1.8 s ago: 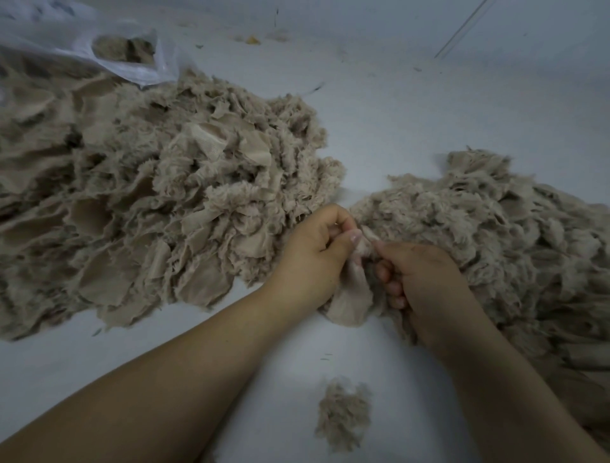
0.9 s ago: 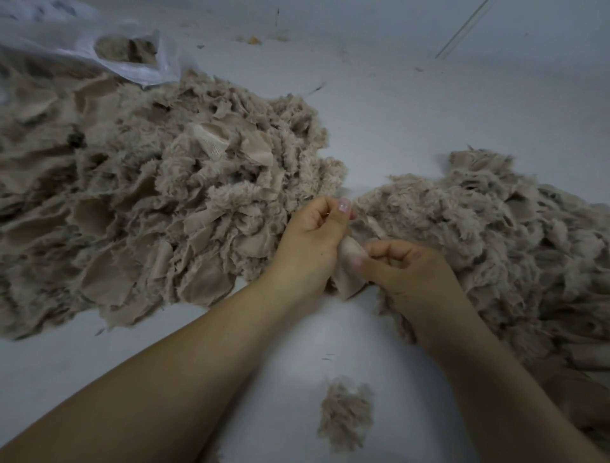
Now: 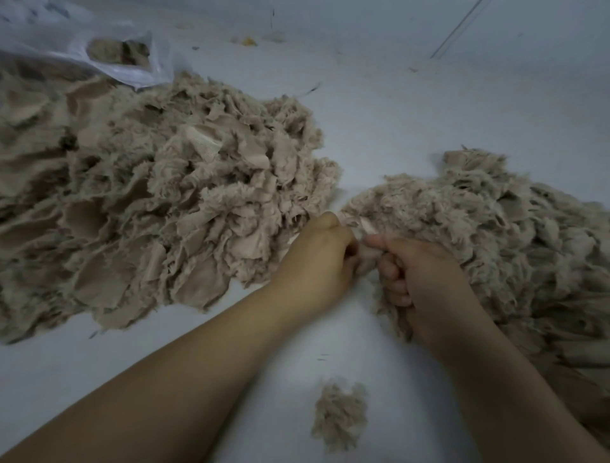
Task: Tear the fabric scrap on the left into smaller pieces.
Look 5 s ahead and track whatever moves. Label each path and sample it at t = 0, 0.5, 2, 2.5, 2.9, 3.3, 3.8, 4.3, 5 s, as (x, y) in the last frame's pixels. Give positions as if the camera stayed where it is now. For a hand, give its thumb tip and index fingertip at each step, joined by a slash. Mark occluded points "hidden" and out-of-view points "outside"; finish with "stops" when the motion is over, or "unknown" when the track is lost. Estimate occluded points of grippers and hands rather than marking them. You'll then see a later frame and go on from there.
smooth beige fabric scrap: (364, 254) (366, 250) (352, 238) (354, 240) (302, 177) (254, 149) stops
frayed beige fabric scrap: hidden hidden hidden hidden hidden hidden hidden (363, 231) (342, 254)
left hand: (362, 253)/(353, 249) (347, 244)/(347, 251) (343, 221)/(348, 235) (357, 236)/(354, 235) (303, 189)/(306, 188) (352, 236)/(350, 191) (368, 235)/(375, 239) (358, 236)/(362, 238) (342, 233)/(320, 236)
right hand: (379, 240)/(363, 249) (380, 241)/(379, 263) (369, 250)/(361, 264) (367, 242)/(377, 268) (374, 250)/(371, 263) (377, 249)/(376, 265) (379, 233)/(367, 214) (384, 233)/(390, 251) (380, 241)/(395, 249)

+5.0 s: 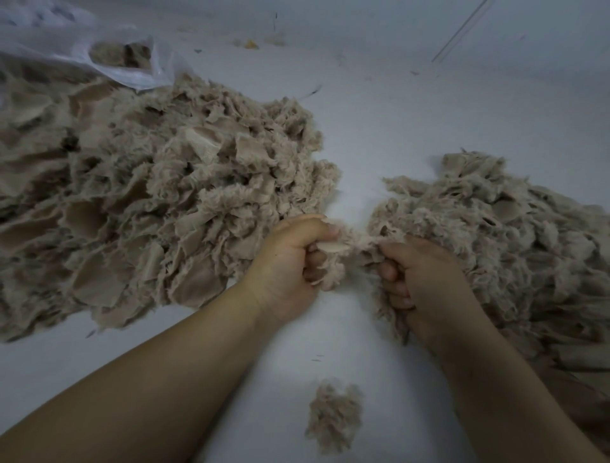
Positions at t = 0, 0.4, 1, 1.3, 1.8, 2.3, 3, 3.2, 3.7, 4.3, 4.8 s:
frayed beige fabric scrap: (338, 256) (339, 256) (331, 266) (350, 264) (350, 258) (356, 267) (368, 263) (369, 255) (370, 250) (355, 248) (278, 168)
tuft of beige threads: hidden hidden hidden hidden hidden hidden (332, 253) (336, 263) (343, 343) (360, 362) (360, 362)
left hand: (338, 235)/(316, 237) (337, 255)/(344, 250) (336, 251)/(337, 256) (350, 237)/(346, 253) (335, 224)/(336, 244) (332, 222)/(338, 238) (317, 220)/(316, 235) (336, 231)/(324, 247) (349, 341)/(349, 341) (349, 246)/(340, 265) (309, 203)/(306, 197)
right hand: (377, 243)/(391, 252) (379, 249)/(389, 241) (380, 246)/(385, 245) (357, 240)/(355, 250) (364, 251)/(362, 267) (371, 254)/(393, 276) (377, 247)/(393, 272) (381, 245)/(396, 270) (383, 245)/(391, 273) (362, 247)/(375, 269) (379, 252)/(371, 261)

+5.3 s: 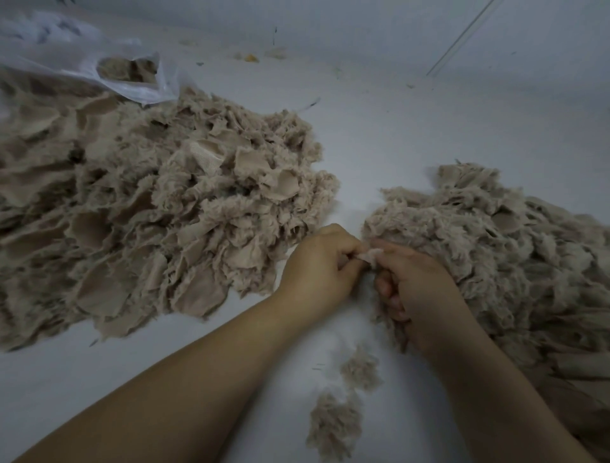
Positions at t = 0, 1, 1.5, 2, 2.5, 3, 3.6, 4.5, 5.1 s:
small beige fabric scrap: (370, 257) (325, 259) (354, 262) (364, 263) (360, 252) (356, 254) (350, 232) (285, 187) (285, 187)
tangled beige fabric clump: hidden hidden hidden hidden hidden hidden hidden (378, 256) (363, 256)
left hand: (363, 254)/(364, 260) (315, 248)/(300, 251) (338, 239)/(324, 248) (348, 264)/(346, 273) (346, 251)/(343, 267) (344, 248)/(343, 255) (340, 234)/(331, 253) (363, 260)/(362, 264) (346, 244)/(354, 231)
right hand: (376, 250)/(364, 242) (382, 252)/(390, 255) (363, 255)/(378, 286) (362, 255)/(380, 285) (372, 251)/(383, 283) (371, 253)/(384, 285) (367, 257)/(374, 280) (388, 241)/(382, 262) (383, 243)/(368, 258)

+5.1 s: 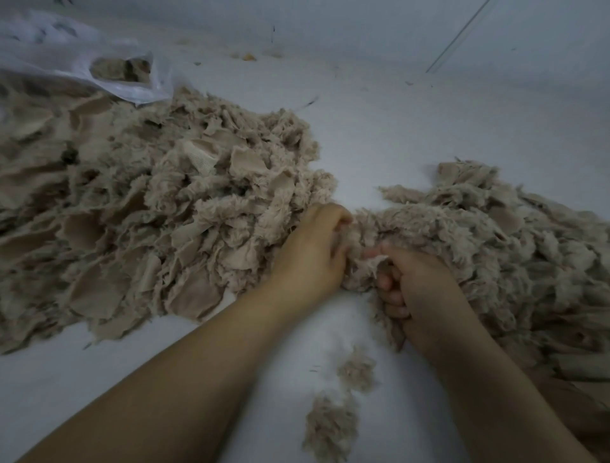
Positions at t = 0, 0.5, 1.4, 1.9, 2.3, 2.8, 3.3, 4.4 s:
tangled beige fabric clump: (360, 256) (357, 257) (358, 265) (355, 268) (356, 271) (352, 268) (351, 271) (348, 275)
left hand: (343, 243)/(350, 230) (353, 244)/(345, 247) (346, 256)/(345, 248) (357, 251)/(348, 256) (362, 243)/(361, 250) (346, 228)/(347, 240) (355, 243)/(360, 247) (348, 231)/(346, 265)
right hand: (380, 242)/(365, 257) (367, 249)/(371, 274) (365, 253)/(356, 265) (368, 250)/(370, 282) (360, 260)/(363, 273) (365, 245)/(382, 273) (350, 259)/(345, 242) (368, 249)/(372, 279)

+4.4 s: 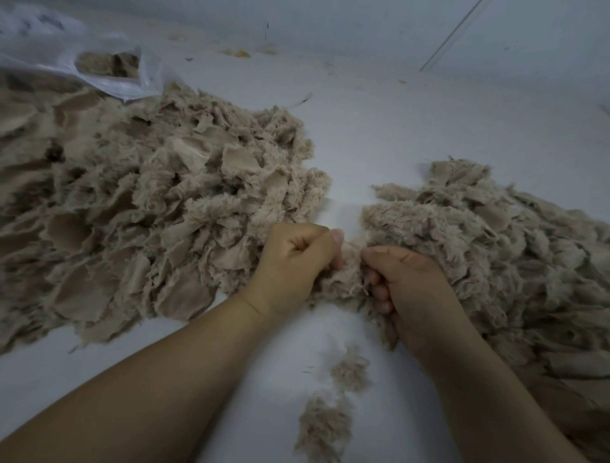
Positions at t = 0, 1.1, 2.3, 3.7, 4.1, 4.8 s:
tangled beige fabric clump: (342, 274) (353, 258) (364, 267) (347, 268) (347, 265) (352, 256)
small wad of beige threads: hidden hidden (326, 329) (310, 388) stops
left hand: (342, 230)/(339, 264) (364, 260)/(351, 258) (331, 323)/(317, 324) (330, 257)/(327, 258) (350, 276)/(339, 255) (345, 244)/(350, 250)
right hand: (362, 248)/(366, 278) (371, 239)/(376, 269) (369, 244)/(388, 267) (359, 246)/(351, 254) (358, 256)/(354, 260) (347, 257)/(342, 260)

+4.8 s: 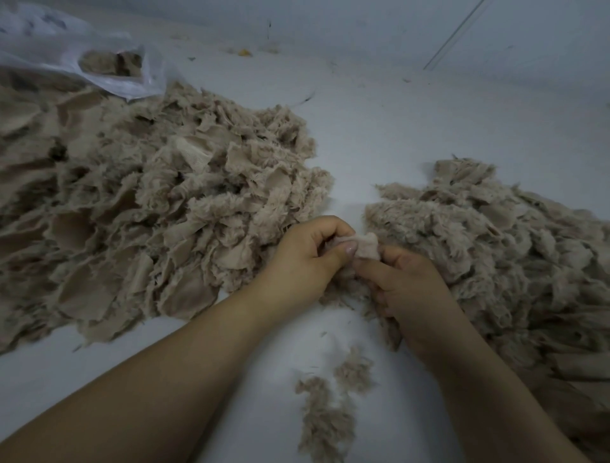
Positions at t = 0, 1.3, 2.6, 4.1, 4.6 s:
left hand: (349, 243)/(354, 250) (343, 239)/(352, 237) (356, 222)/(327, 260) (338, 213)/(336, 246) (337, 239)/(329, 217)
right hand: (351, 257)/(346, 260) (368, 229)/(366, 279) (360, 247)/(372, 283) (352, 259)/(374, 284) (374, 243)/(355, 241)

